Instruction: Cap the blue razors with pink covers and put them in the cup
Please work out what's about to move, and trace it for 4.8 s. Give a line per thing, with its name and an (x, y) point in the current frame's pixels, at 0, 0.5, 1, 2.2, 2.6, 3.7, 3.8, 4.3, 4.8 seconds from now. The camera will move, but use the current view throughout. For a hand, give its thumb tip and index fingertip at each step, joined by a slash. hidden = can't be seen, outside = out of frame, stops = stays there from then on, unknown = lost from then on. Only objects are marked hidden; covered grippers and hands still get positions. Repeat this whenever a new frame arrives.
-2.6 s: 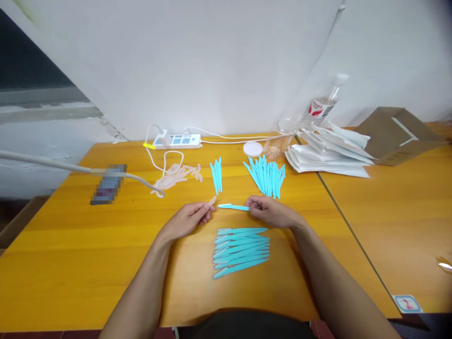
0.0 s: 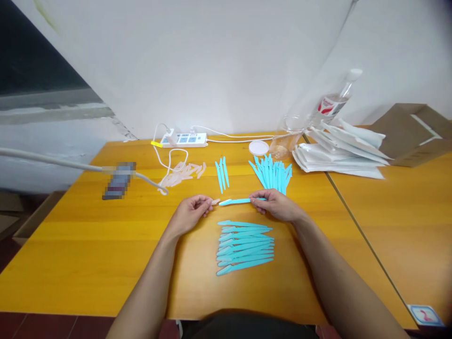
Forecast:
blue razor: (242, 201) (240, 202) (247, 221) (240, 222) (240, 222) hidden hidden hidden hidden
blue razor: (226, 172) (226, 172) (226, 172) (238, 198) (238, 202) (243, 216) hidden hidden hidden
blue razor: (222, 174) (222, 174) (222, 174) (222, 174) (222, 174) (222, 174) (222, 174) (229, 170) (242, 190)
pink razor cover: (215, 202) (222, 205) hidden (220, 218) (220, 218) hidden hidden hidden hidden
pink razor cover: hidden hidden hidden (209, 195) (213, 196) (228, 211) hidden hidden hidden
left hand: (214, 202)/(214, 206) (219, 204)/(219, 208) (239, 229)/(243, 213) (209, 192)/(209, 191) (212, 199)/(212, 198) (237, 231)/(242, 211) (245, 248)/(250, 220) (187, 183)/(191, 179) (193, 189)/(194, 192)
right hand: (249, 201)/(249, 204) (249, 201)/(249, 206) (248, 206)/(251, 214) (247, 202)/(247, 202) (247, 205)/(248, 207) (246, 208)/(252, 216) (242, 191)/(243, 196) (232, 177)/(235, 173) (245, 192)/(245, 196)

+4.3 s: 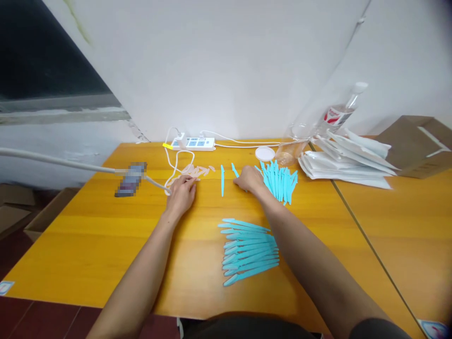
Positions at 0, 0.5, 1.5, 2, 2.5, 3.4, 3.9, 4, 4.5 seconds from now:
blue razor: (237, 173) (249, 193) (242, 203) (247, 218) (247, 224) (247, 224) (247, 224) (247, 224) hidden
blue razor: (222, 181) (222, 181) (222, 181) (222, 181) (222, 181) (247, 198) (246, 201) (246, 202) (247, 224)
pink razor cover: hidden (201, 187) (225, 203) (232, 220) (227, 220) hidden hidden hidden hidden
pink razor cover: hidden hidden hidden hidden hidden (219, 187) (226, 198) (227, 199) (234, 221)
left hand: (195, 185)/(199, 181) (201, 191)/(201, 194) (225, 204)/(222, 213) (232, 219)/(228, 226) (196, 186)/(196, 185) (219, 189)/(220, 185) (223, 199)/(226, 196) (224, 200)/(227, 198) (231, 221)/(232, 224)
right hand: (239, 180)/(241, 177) (251, 196)/(251, 199) (250, 205)/(246, 207) (245, 219)/(244, 223) (224, 182)/(234, 181) (250, 201)/(251, 203) (252, 203)/(253, 206) (252, 205)/(253, 206) (251, 226)/(251, 232)

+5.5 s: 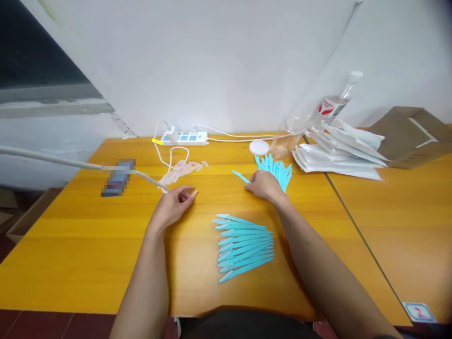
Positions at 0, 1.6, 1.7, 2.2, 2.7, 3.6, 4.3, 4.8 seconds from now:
blue razor: (244, 179) (238, 204) (239, 206) (241, 219) (241, 219) (241, 219) (241, 219) hidden
blue razor: hidden hidden hidden hidden (268, 172) (238, 195) (236, 195) (237, 206)
pink razor cover: (194, 193) (225, 203) (226, 205) (222, 215) hidden hidden hidden hidden
pink razor cover: hidden hidden hidden hidden hidden (193, 177) (216, 195) (222, 206)
left hand: (196, 195)/(194, 191) (223, 204)/(225, 206) (224, 207)/(226, 210) (212, 199)/(212, 202) (178, 183)/(178, 181) (193, 182)/(196, 179) (211, 195)/(209, 194) (223, 207)/(221, 208)
right hand: (249, 187)/(252, 186) (244, 205)/(242, 211) (244, 207)/(245, 214) (265, 182)/(271, 183) (271, 178)/(271, 180) (245, 195)/(247, 197) (245, 194)/(248, 197) (246, 205)/(249, 209)

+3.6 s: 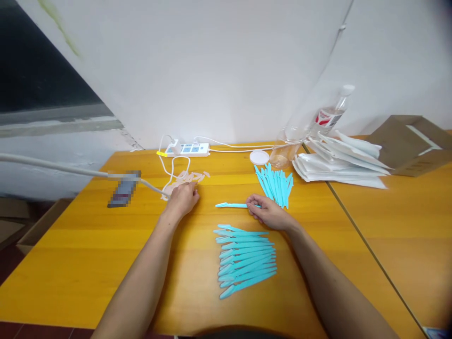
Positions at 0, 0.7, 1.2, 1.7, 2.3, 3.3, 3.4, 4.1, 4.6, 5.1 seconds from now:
blue razor: (238, 205) (236, 206) (238, 217) (243, 229) (243, 229) (243, 229) (243, 229) (243, 229) hidden hidden
blue razor: hidden hidden hidden hidden (257, 180) (236, 207) (236, 206) (236, 206) (237, 221) (240, 222)
pink razor cover: (195, 187) (217, 206) (223, 217) (224, 227) (224, 227) hidden hidden hidden hidden hidden
pink razor cover: hidden hidden hidden hidden hidden (208, 205) (212, 206) (217, 205) (223, 223) (226, 223)
left hand: (195, 193)/(198, 189) (211, 206)/(210, 205) (223, 218)/(222, 219) (213, 213)/(213, 216) (198, 185)/(198, 182) (208, 205)/(209, 203) (208, 206)/(210, 203) (211, 210)/(214, 206) (221, 222)/(223, 222) (221, 222)/(224, 222)
right hand: (245, 205)/(247, 208) (245, 205)/(248, 207) (246, 216)/(249, 220) (269, 191)/(274, 191) (263, 189)/(262, 192) (245, 206)/(249, 211) (245, 206)/(249, 210) (246, 204)/(250, 209) (245, 219)/(247, 224) (270, 189)/(276, 188)

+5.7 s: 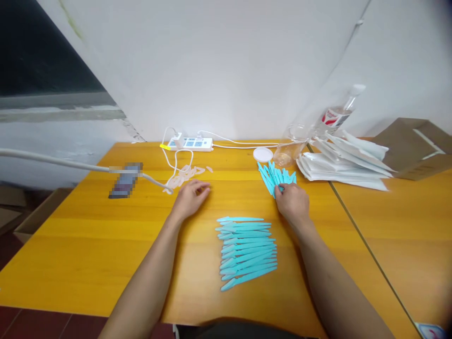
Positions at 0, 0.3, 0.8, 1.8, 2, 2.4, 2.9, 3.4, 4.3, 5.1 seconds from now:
blue razor: (273, 181) (275, 180) (242, 197) (242, 198) (242, 198) (243, 209) (249, 219) hidden hidden hidden
blue razor: hidden hidden hidden hidden hidden hidden hidden (284, 184) (242, 202) (240, 200)
pink razor cover: (209, 169) (211, 176) (215, 189) (224, 198) (221, 197) (231, 211) hidden hidden hidden hidden
pink razor cover: hidden hidden hidden hidden hidden hidden hidden hidden (209, 194) (220, 200)
left hand: (209, 189)/(212, 186) (209, 171)/(212, 173) (213, 189)/(215, 190) (220, 199)/(220, 197) (217, 198)/(217, 196) (227, 211)/(229, 211) (248, 243)/(254, 221) (232, 221)/(239, 209) (209, 190)/(209, 191) (218, 200)/(216, 201)
right hand: (278, 186)/(279, 187) (281, 184)/(279, 186) (251, 197)/(251, 201) (251, 197)/(251, 202) (251, 197)/(251, 201) (247, 207)/(247, 211) (272, 188)/(275, 189) (284, 185)/(283, 187) (247, 203)/(250, 208) (249, 201)/(250, 205)

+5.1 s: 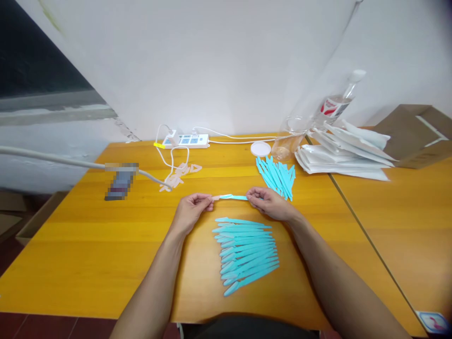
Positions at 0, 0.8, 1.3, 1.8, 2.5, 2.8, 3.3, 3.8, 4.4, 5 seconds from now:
blue razor: (237, 197) (243, 220) (243, 220) (243, 220) (243, 220) (243, 220) (243, 220) hidden hidden hidden
blue razor: hidden hidden (273, 166) (238, 195) (239, 193) (239, 193) (238, 195) (245, 220) hidden hidden
bunch of capped blue razors: (246, 253) (246, 253) (246, 253) (246, 253) (246, 253) (246, 253) (246, 253) (246, 253) (250, 253) (236, 256)
pink razor cover: (217, 198) (223, 220) (223, 220) (223, 220) hidden hidden hidden hidden hidden hidden
pink razor cover: hidden hidden hidden hidden (208, 196) (215, 194) (217, 195) (229, 220) hidden hidden
left hand: (215, 198)/(213, 199) (211, 204)/(211, 206) (165, 190)/(165, 189) (181, 187)/(180, 184) (203, 196)/(203, 194) (211, 199)/(211, 195) (213, 200)/(214, 196) (229, 219)/(232, 216) (251, 289)/(264, 243) (192, 197)/(191, 186)
right hand: (247, 197)/(248, 202) (274, 181)/(277, 179) (279, 176)/(277, 179) (252, 194)/(254, 199) (253, 192)/(255, 197) (253, 191)/(257, 197) (253, 193)/(256, 198) (256, 220)/(261, 225) (268, 185)/(272, 185) (254, 191)/(253, 194)

